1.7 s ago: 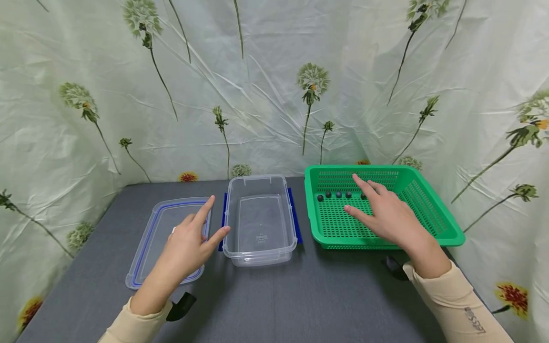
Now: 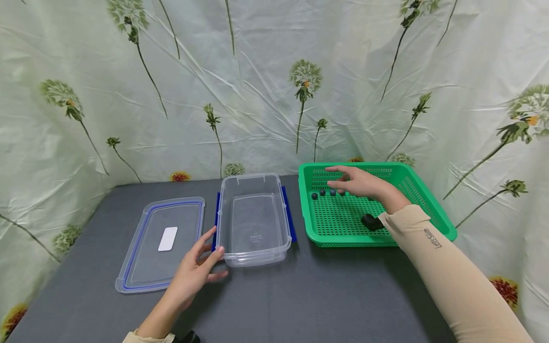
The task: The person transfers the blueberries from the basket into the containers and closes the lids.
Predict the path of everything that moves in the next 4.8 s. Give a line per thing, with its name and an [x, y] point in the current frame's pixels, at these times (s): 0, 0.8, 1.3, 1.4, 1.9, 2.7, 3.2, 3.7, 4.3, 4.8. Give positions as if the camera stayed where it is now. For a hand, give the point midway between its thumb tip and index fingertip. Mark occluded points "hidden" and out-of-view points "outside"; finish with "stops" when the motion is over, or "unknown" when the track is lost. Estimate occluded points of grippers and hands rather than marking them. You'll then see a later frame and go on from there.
blueberry: [314, 196] [314, 196] [314, 196] [314, 196] [314, 196] [313, 197] [314, 197] [316, 184] [303, 168] [275, 166]
right hand: [325, 177] [316, 185] [314, 190] [312, 191] [310, 195] [311, 197] [313, 196] [316, 186] [303, 168] [275, 166]

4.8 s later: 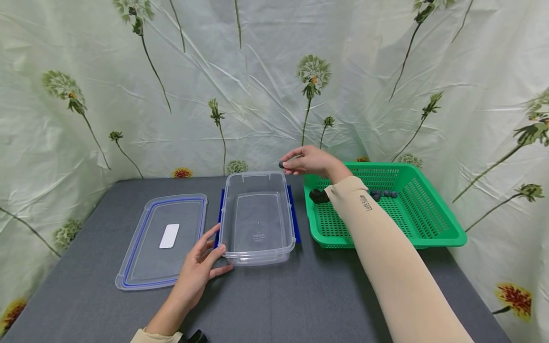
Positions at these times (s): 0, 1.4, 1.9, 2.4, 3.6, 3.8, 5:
blueberry: [281, 165] [248, 198] [249, 192] stops
right hand: [280, 164] [246, 195] [247, 186] [260, 169] [305, 160] [311, 162] [324, 187]

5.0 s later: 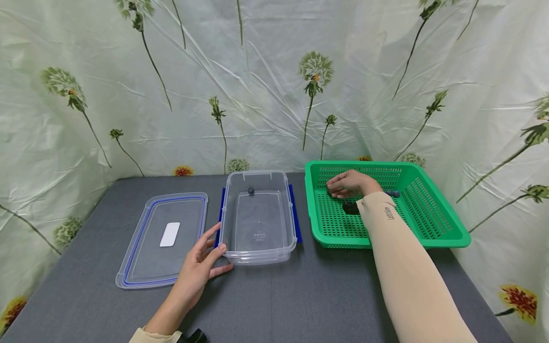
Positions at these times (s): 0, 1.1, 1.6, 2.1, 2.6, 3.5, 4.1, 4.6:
blueberry: [329, 191] [330, 194] [331, 194] [329, 186] [324, 174] [302, 165] [280, 172] [272, 180]
right hand: [326, 186] [328, 195] [329, 195] [328, 187] [323, 174] [301, 165] [280, 173] [270, 182]

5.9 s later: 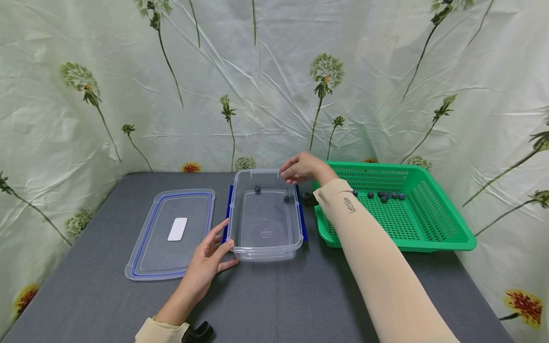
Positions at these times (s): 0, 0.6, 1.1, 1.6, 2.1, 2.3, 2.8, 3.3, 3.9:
right hand: [280, 174] [290, 169] [301, 165] [313, 164] [326, 167] [330, 170] [338, 177] [341, 185] [342, 190]

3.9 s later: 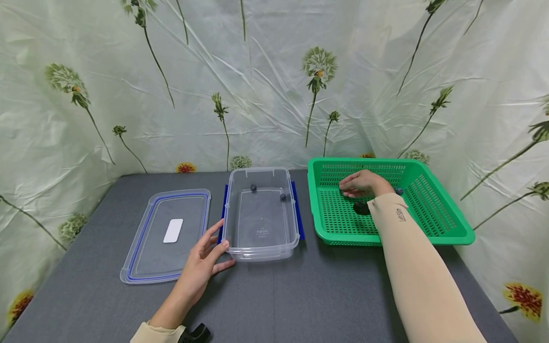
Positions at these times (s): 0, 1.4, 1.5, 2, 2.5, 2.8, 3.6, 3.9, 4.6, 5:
blueberry: [342, 190] [350, 188] [350, 184] [346, 176] [336, 168] [327, 165] [299, 166] [289, 170] [270, 175] [256, 189]
right hand: [339, 187] [348, 187] [348, 184] [344, 173] [334, 166] [326, 164] [298, 167] [288, 170] [270, 174] [266, 174]

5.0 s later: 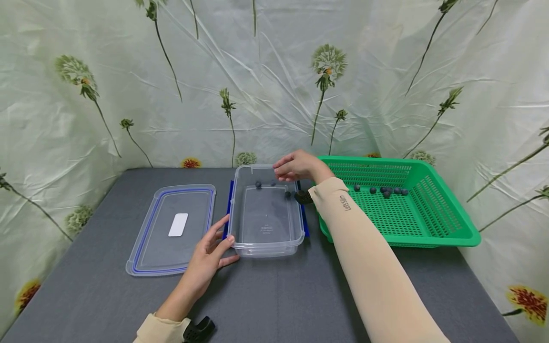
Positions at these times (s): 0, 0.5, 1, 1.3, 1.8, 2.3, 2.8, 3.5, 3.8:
right hand: [272, 171] [278, 166] [289, 163] [297, 161] [315, 161] [335, 163] [348, 171] [354, 180] [352, 183]

